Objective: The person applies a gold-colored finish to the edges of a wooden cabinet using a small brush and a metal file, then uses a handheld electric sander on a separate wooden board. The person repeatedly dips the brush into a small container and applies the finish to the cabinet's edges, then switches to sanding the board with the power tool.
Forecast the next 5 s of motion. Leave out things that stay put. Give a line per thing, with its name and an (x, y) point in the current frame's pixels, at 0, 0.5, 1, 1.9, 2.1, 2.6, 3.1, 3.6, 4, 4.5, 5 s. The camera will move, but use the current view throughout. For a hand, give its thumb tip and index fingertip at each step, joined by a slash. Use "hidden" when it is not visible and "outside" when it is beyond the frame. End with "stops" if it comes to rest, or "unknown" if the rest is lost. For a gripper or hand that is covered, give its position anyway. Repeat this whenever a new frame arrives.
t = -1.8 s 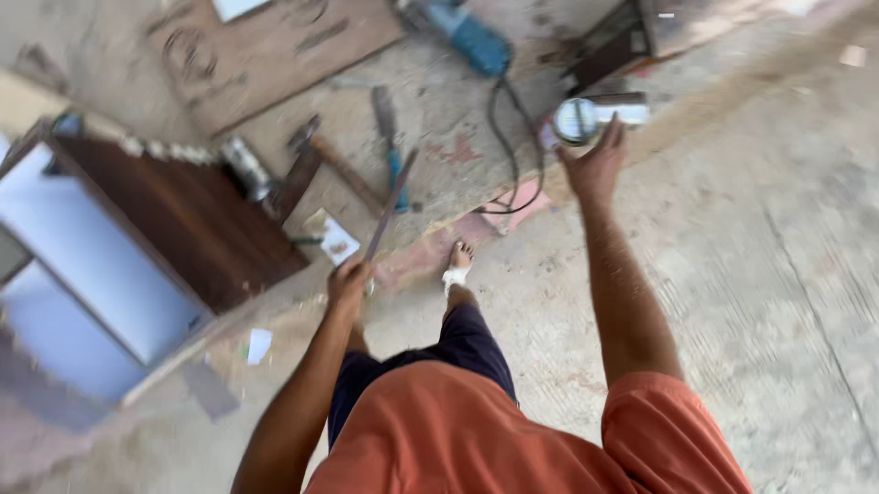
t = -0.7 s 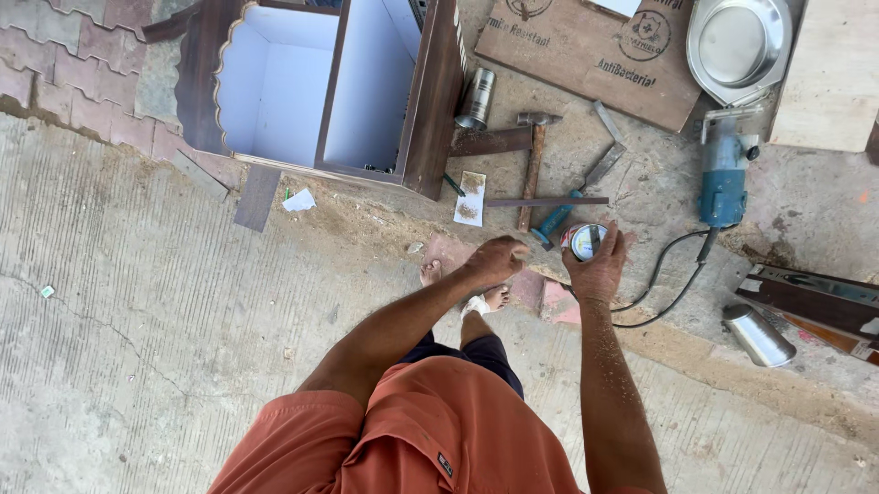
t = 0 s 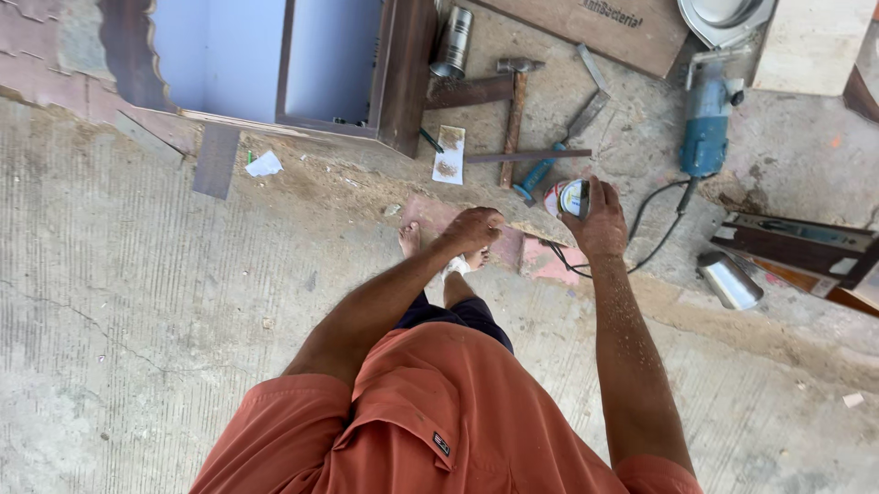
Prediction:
small adhesive tin can: (564, 200) (570, 205) (570, 203) (572, 202) (578, 205) (586, 207) (586, 209) (587, 203) (572, 202) stops
short flat glue spreader: (584, 198) (591, 205) (589, 203) (586, 199) (586, 199) (584, 209) (582, 211) (574, 188) (566, 168) (541, 184) (531, 182)
left hand: (508, 230)/(508, 215) (517, 231)/(518, 219) (573, 195)/(569, 188) (559, 196)/(558, 190) (559, 198)/(558, 190) (567, 208)/(581, 204) (567, 230)/(579, 204) (586, 200)/(587, 186) (545, 151)/(556, 157) (518, 178)/(536, 175) (514, 172)/(517, 175)
right hand: (557, 215)/(595, 169) (562, 216)/(606, 170) (561, 214)/(601, 166) (563, 213)/(599, 150) (565, 217)/(610, 154) (561, 214)/(611, 166) (588, 236)/(609, 184) (577, 224)/(609, 176) (561, 220)/(602, 170) (560, 211)/(585, 161) (568, 191)/(588, 167)

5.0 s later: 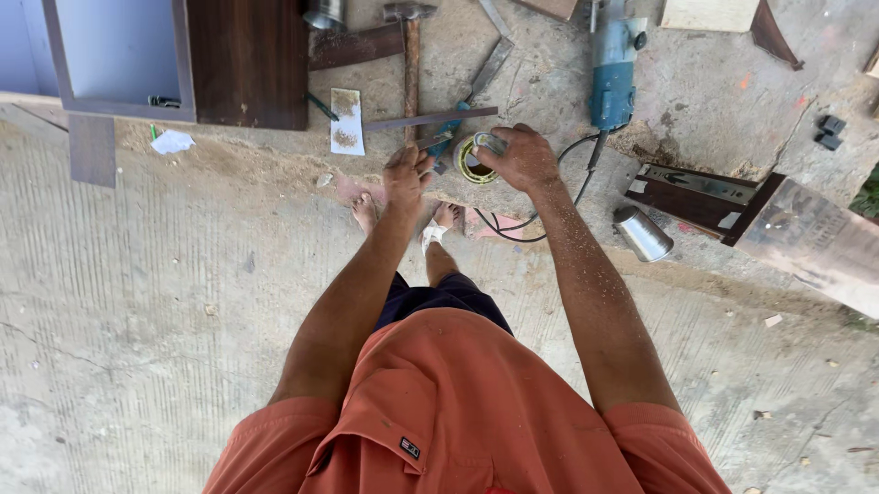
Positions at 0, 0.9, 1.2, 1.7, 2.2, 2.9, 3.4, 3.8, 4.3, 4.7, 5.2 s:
long dark edge-banding strip: (431, 118) (431, 118) (431, 118) (431, 118) (431, 118) (431, 118) (431, 118) (431, 118) (431, 118) (416, 120) (437, 90)
short flat glue spreader: (433, 143) (454, 157) (459, 157) (471, 164) (469, 161) (466, 157) (462, 157) (460, 156) (452, 171) (460, 174) (464, 176)
left hand: (415, 132)/(421, 135) (443, 146)/(440, 144) (453, 149)/(448, 145) (458, 173)/(454, 168) (459, 156)/(468, 151) (448, 160)/(458, 157) (473, 151)/(470, 154) (448, 146)/(448, 143) (444, 165)/(442, 160) (449, 171)/(448, 167) (453, 178)/(452, 173)
right hand: (472, 151)/(494, 122) (463, 133)/(478, 103) (464, 131)/(478, 106) (460, 137)/(472, 107) (463, 131)/(475, 112) (462, 129)/(473, 114) (461, 125)/(473, 110) (461, 133)/(478, 113) (486, 129)/(498, 109) (433, 131)/(419, 108) (463, 112)/(460, 96)

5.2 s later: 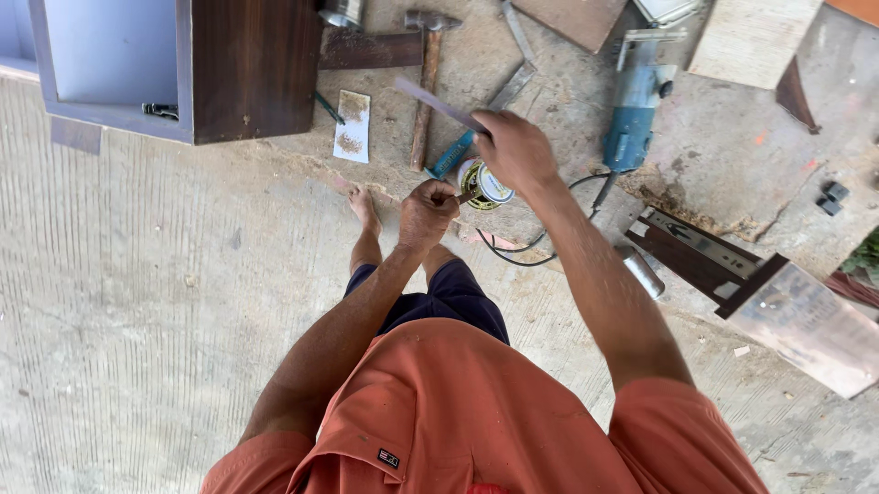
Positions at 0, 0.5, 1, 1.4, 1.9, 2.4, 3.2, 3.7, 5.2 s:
long dark edge-banding strip: (450, 110) (517, 246) (517, 244) (510, 247) (490, 240) (491, 240) (482, 255) (481, 253) (482, 227)
short flat glue spreader: (467, 196) (458, 197) (468, 193) (437, 203) (466, 175) (467, 175) (462, 237) (468, 256) (471, 155)
left hand: (455, 196)/(455, 190) (444, 195)/(445, 185) (459, 191)/(458, 181) (420, 204)/(421, 192) (447, 184)/(453, 170) (446, 180)/(452, 175) (436, 243)/(442, 236) (437, 261)/(444, 252) (461, 155)/(458, 147)
right hand: (475, 135)/(473, 118) (522, 242)/(516, 221) (520, 240)/(511, 224) (514, 238)/(504, 226) (493, 241)/(481, 232) (492, 242)/(481, 232) (481, 279)/(471, 259) (479, 299)/(469, 279) (473, 266)/(480, 240)

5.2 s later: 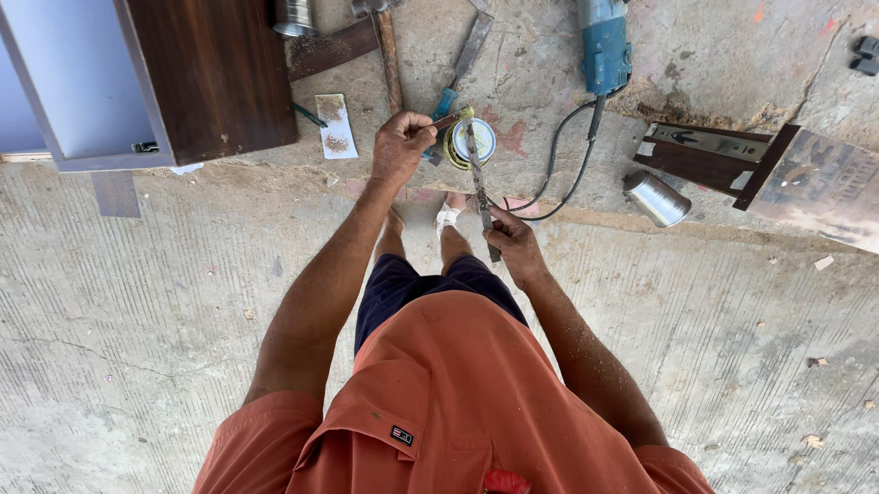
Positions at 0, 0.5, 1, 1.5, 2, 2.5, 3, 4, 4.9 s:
short flat glue spreader: (450, 119) (454, 120) (438, 86) (446, 118) (448, 114) (458, 154) (457, 116) (457, 153) (463, 165)
left hand: (440, 122)/(436, 116) (443, 121)/(442, 111) (427, 90)/(425, 84) (432, 116)/(431, 112) (437, 115)/(439, 101) (441, 162)/(443, 154) (444, 121)/(443, 111) (443, 164)/(443, 154) (448, 175)/(448, 166)

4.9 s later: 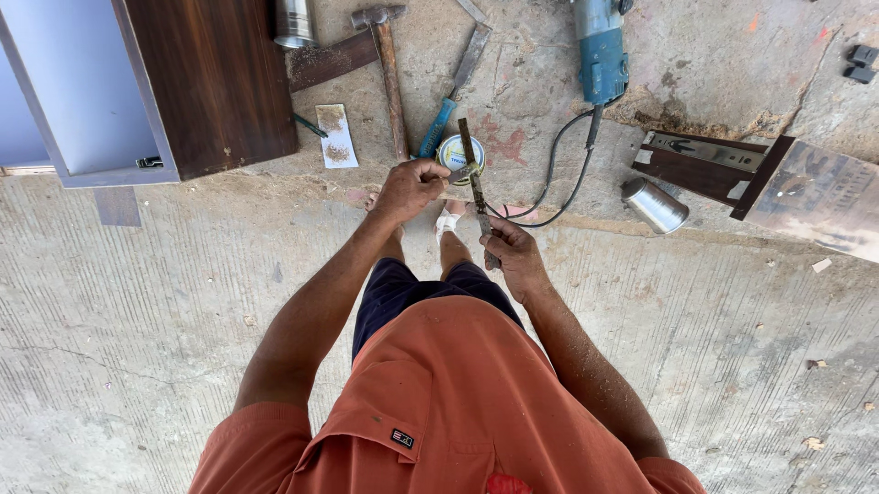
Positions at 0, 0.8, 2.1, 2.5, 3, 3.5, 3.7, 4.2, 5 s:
short flat glue spreader: (463, 173) (464, 205) (465, 209) (466, 211) (467, 229) (462, 223) (457, 228) (451, 234) (459, 243)
left hand: (448, 184)/(447, 174) (448, 209)/(452, 202) (455, 219)/(456, 212) (457, 219)/(456, 214) (450, 236)/(452, 229) (443, 234)/(445, 224) (439, 237)/(444, 226) (435, 242)/(439, 232) (434, 248)/(437, 244)
right hand: (485, 239)/(482, 221) (481, 241)/(480, 225) (480, 241)/(499, 209) (479, 241)/(499, 207) (476, 242)/(498, 208) (492, 225)/(494, 205) (494, 205)/(468, 204) (472, 205)/(454, 191) (485, 219)/(466, 206)

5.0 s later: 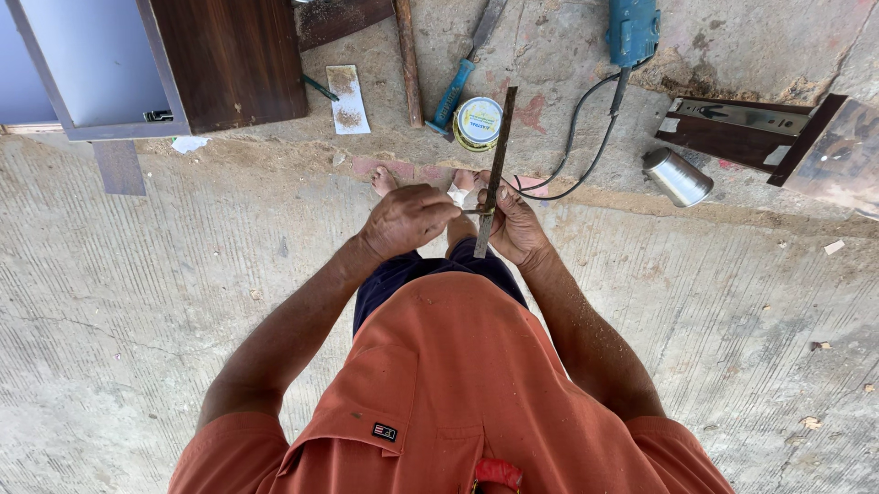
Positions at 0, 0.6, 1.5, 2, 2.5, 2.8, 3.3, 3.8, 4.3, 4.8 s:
long dark edge-banding strip: (496, 172) (495, 169) (503, 144) (511, 132) (522, 115) (510, 108) (475, 98) outside outside outside
short flat glue spreader: (475, 211) (479, 211) (449, 226) (479, 240) (452, 224) (434, 214) (319, 194) (95, 163) (103, 116) (119, 122)
left hand: (449, 217)/(452, 212) (458, 213)/(459, 204) (429, 229)/(435, 220) (458, 241)/(463, 231) (431, 228)/(437, 219) (415, 222)/(419, 211) (315, 211)/(313, 201) (116, 188)/(121, 184) (118, 137)/(108, 124) (128, 141)/(124, 132)
right hand: (502, 187)/(482, 174) (504, 191)/(483, 173) (509, 169)/(491, 148) (513, 157)/(498, 139) (526, 144)/(508, 124) (532, 139)/(502, 123) (491, 126)/(468, 111) (222, 45)/(188, 25) (175, 5)/outside (170, 18)/outside

